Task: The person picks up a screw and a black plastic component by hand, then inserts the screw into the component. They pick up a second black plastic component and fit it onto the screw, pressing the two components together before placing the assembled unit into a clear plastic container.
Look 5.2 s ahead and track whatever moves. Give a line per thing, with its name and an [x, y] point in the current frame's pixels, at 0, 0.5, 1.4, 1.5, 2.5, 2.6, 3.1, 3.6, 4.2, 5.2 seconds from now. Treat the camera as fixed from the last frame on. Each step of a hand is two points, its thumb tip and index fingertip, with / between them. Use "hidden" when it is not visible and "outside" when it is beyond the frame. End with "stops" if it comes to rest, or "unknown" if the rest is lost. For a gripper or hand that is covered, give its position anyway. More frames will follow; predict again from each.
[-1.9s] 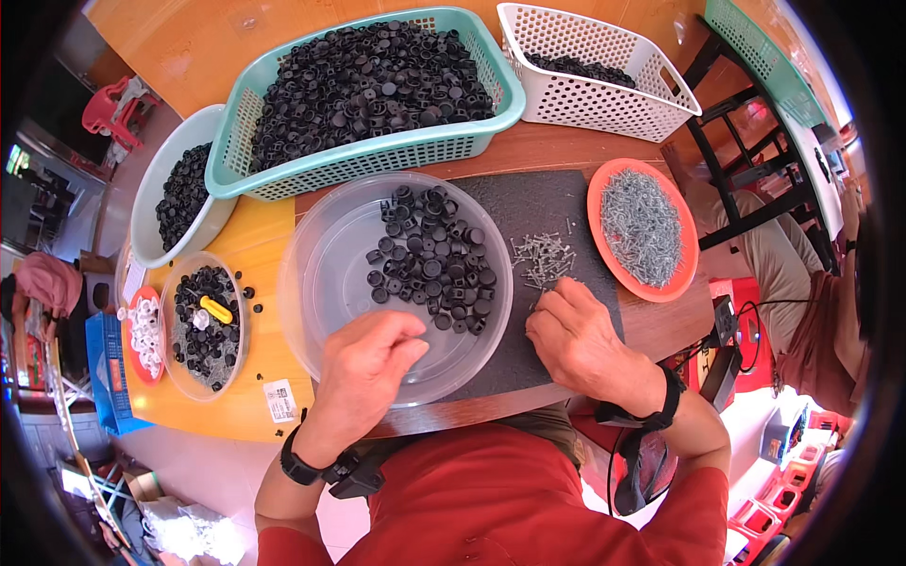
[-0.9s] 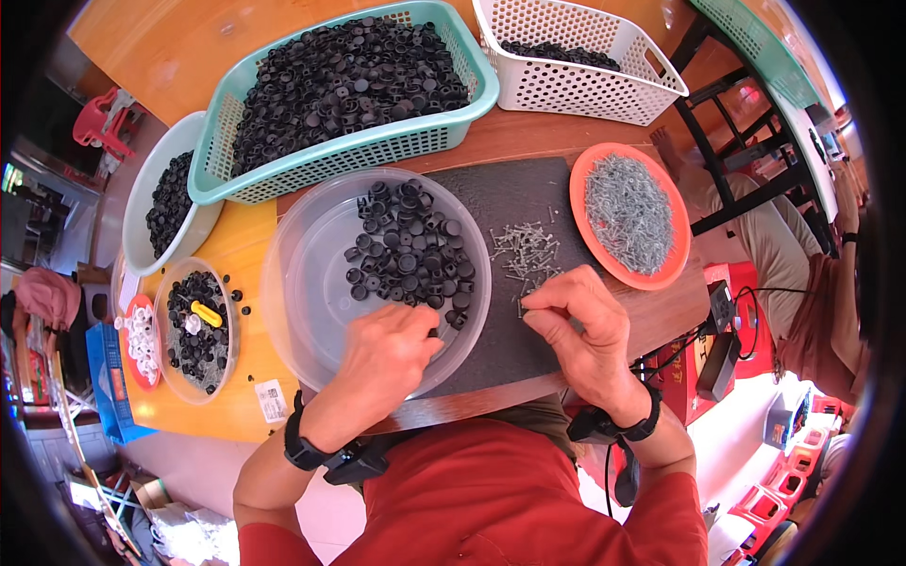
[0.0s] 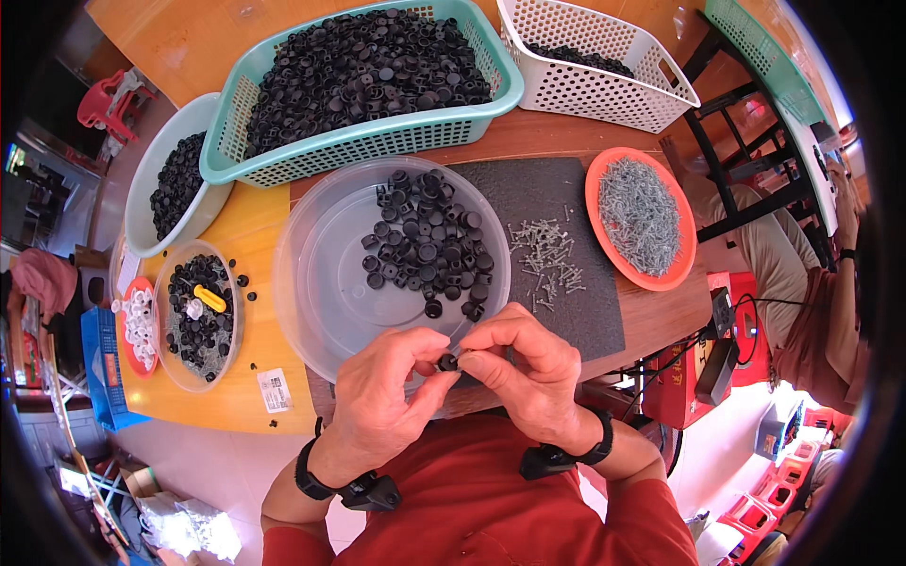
small silver screw: [456, 355] hidden hidden hidden [407, 345] [410, 344] [403, 346] [409, 344] [404, 329] [415, 322]
small black plastic insert: [446, 362] [447, 366] [445, 367] [445, 366] [394, 346] [397, 346] [391, 348] [397, 344] [393, 333] [406, 328]
round black plastic cap: hidden hidden hidden hidden hidden hidden [463, 328] [448, 342] [427, 361] [423, 349]
left hand: [448, 374]/[440, 341] [450, 375]/[443, 361] [443, 381]/[434, 354] [442, 381]/[434, 355] [395, 357]/[379, 335] [398, 356]/[381, 334] [392, 356]/[378, 336] [396, 354]/[382, 334] [389, 342]/[382, 322] [397, 332]/[395, 318]
right hand: [466, 362]/[470, 348] [467, 365]/[471, 352] [455, 372]/[466, 357] [454, 373]/[466, 358] [491, 327]/[481, 313] [486, 331]/[482, 317] [501, 306]/[494, 300] [474, 346]/[473, 336] [443, 370]/[451, 360] [449, 350]/[441, 336]

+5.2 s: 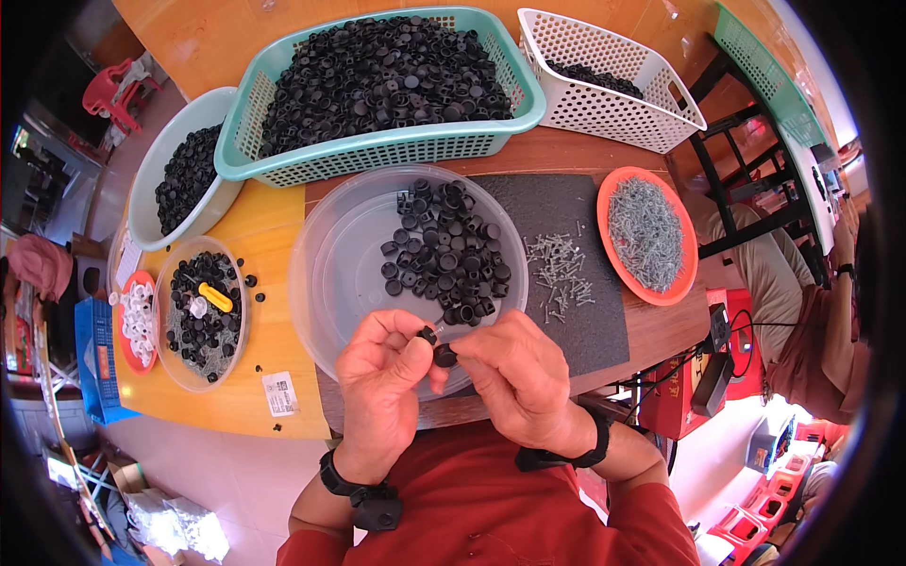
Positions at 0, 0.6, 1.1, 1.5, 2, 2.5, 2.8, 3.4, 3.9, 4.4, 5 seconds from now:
small silver screw: [437, 330] [444, 338] [442, 343] [459, 356] hidden hidden hidden hidden hidden hidden hidden
small black plastic insert: [428, 335] [434, 341] [431, 347] [443, 359] [460, 363] stops
round black plastic cap: [444, 357] [450, 352] [465, 348] [475, 349] [475, 350] [473, 351] [472, 351] [468, 353] stops
left hand: [420, 339]/[416, 325] [428, 348]/[421, 330] [424, 360]/[417, 336] [450, 374]/[425, 348] [467, 378]/[449, 355] [469, 375]/[448, 352] [470, 373]/[448, 352] [472, 370]/[449, 353] [466, 377]/[444, 350] [470, 386]/[451, 364] [464, 381]/[443, 352]
right hand: [469, 358]/[464, 344] [453, 372]/[463, 341] [465, 371]/[471, 334] [491, 356]/[468, 332] [492, 358]/[469, 333] unknown

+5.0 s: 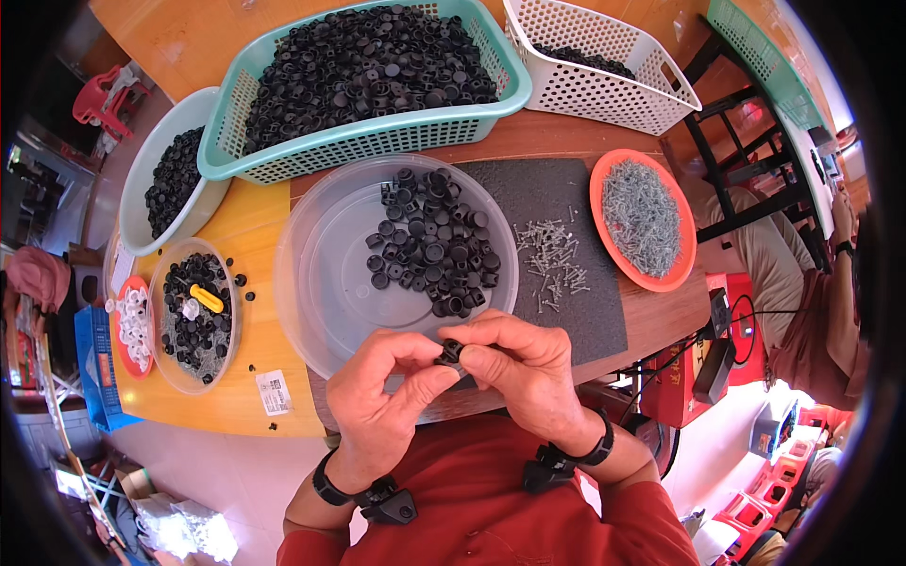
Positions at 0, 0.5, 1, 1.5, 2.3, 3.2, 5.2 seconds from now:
small black plastic insert: [447, 354] [449, 353] [453, 355] [456, 357] [451, 358] [457, 368] [473, 347]
round black plastic cap: [450, 351] [451, 352] [454, 354] [457, 356] [451, 356] [457, 367] [473, 345]
left hand: [453, 376]/[430, 346] [456, 375]/[434, 341] [456, 376]/[439, 335] [459, 377]/[451, 336] [465, 377]/[446, 334] [473, 391]/[446, 347] [467, 383]/[447, 369]
right hand: [466, 360]/[448, 337] [467, 359]/[452, 339] [471, 361]/[460, 346] [472, 357]/[463, 350] [463, 357]/[463, 346] [469, 366]/[469, 357] [483, 359]/[476, 333]

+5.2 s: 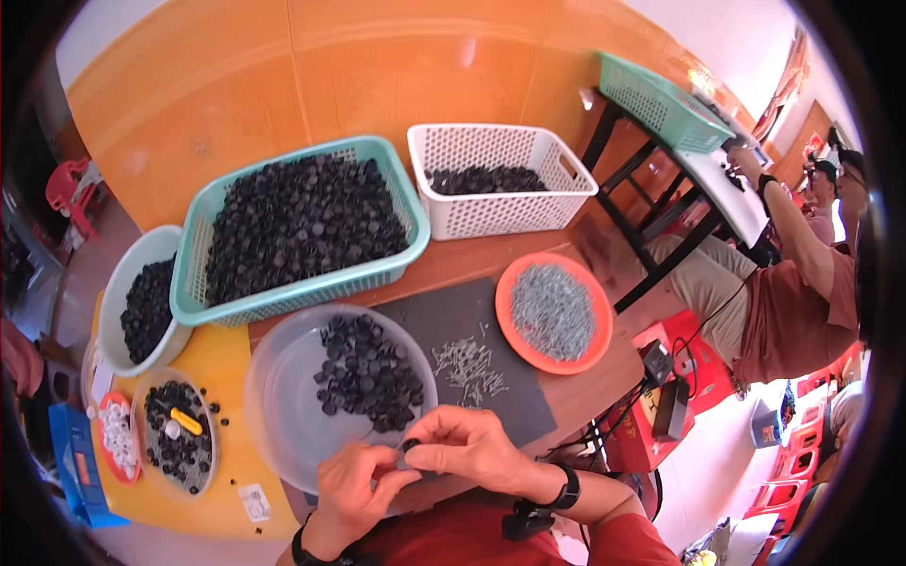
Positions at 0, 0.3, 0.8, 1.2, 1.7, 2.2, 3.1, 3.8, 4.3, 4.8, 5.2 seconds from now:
small black plastic insert: hidden hidden hidden hidden hidden [348, 409] [377, 452] [357, 464] [367, 459] [371, 453] [373, 454]
left hand: [413, 474]/[393, 465] [358, 445]/[342, 435] [332, 422]/[329, 393] [347, 432]/[347, 403] [344, 409]/[337, 394] [347, 418]/[344, 403] [373, 454]/[362, 441] [357, 467]/[353, 454] [374, 472]/[346, 417] [371, 465]/[357, 441] [370, 463]/[355, 427]
right hand: [420, 454]/[412, 435] [498, 224]/[504, 225] [493, 250]/[496, 225] [507, 324]/[505, 309] [506, 358]/[502, 348] [494, 381]/[490, 369] [390, 465]/[380, 440] [394, 474]/[389, 454] [404, 456]/[381, 441] [397, 458]/[387, 447] [396, 462]/[382, 442]

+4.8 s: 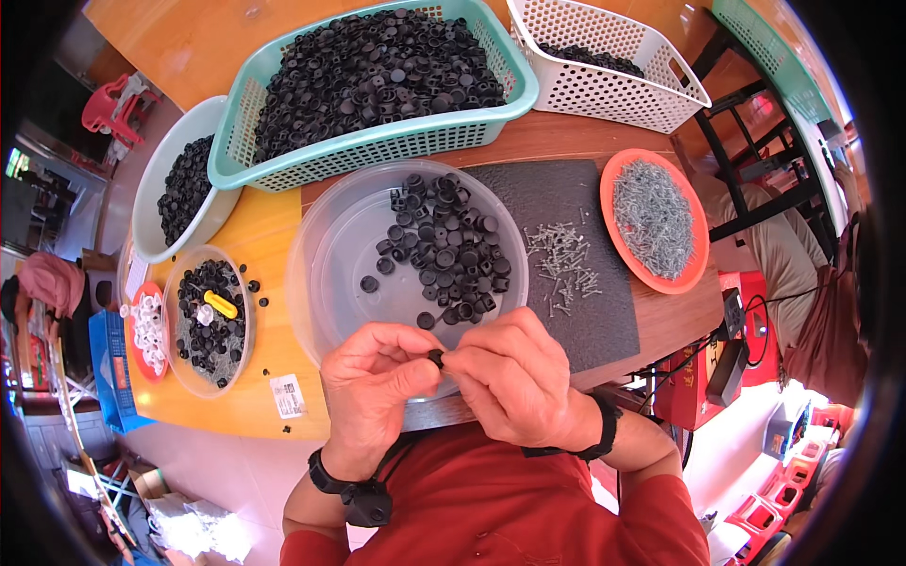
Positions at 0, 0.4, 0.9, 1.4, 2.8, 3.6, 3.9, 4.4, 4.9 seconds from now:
small silver screw: hidden hidden hidden hidden [514, 348] [449, 371] [449, 363] [387, 345] [398, 359]
small black plastic insert: [435, 358] [436, 359] [444, 370] [444, 366] [436, 362] [436, 369] [440, 368] [376, 343] [386, 357]
left hand: [433, 374]/[418, 341] [432, 371]/[417, 321] [434, 376]/[421, 329] [433, 374]/[434, 343] [426, 366]/[434, 347] [437, 378]/[435, 356] [440, 375]/[440, 351] [370, 350]/[377, 327] [374, 360]/[382, 341]
right hand: [465, 367]/[458, 353] [463, 372]/[455, 346] [464, 385]/[449, 346] [460, 385]/[466, 354] [526, 356]/[539, 355] [467, 380]/[473, 379] [459, 373]/[470, 372] [439, 352]/[446, 339] [443, 361]/[440, 350]

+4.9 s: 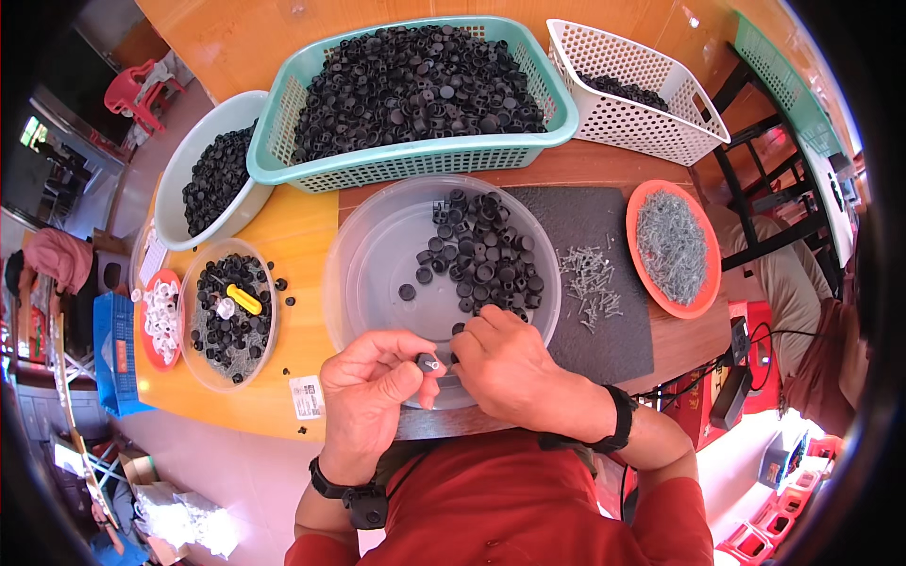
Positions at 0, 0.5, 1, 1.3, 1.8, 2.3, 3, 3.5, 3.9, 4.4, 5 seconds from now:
small silver screw: [437, 365] [478, 370] [487, 368] hidden hidden hidden hidden hidden hidden hidden hidden
small black plastic insert: [426, 362] [464, 370] [478, 369] [479, 366] [483, 367] [488, 368] [494, 376] stops
round black plastic cap: [456, 357] [499, 359] [501, 363] [497, 363] [493, 363] [490, 367] [495, 374] stops
left hand: [416, 364]/[421, 347] [456, 377]/[453, 357] [481, 380]/[473, 357] [483, 378]/[472, 355] [486, 377]/[473, 357] [484, 384]/[477, 357] [499, 395]/[490, 354] [501, 397]/[492, 358] [502, 397]/[492, 361] stops
right hand: [471, 370]/[469, 360] [513, 365]/[499, 337] [520, 371]/[502, 342] [513, 375]/[501, 341] [504, 375]/[495, 341] [502, 377]/[499, 354] [507, 382]/[506, 368] stops

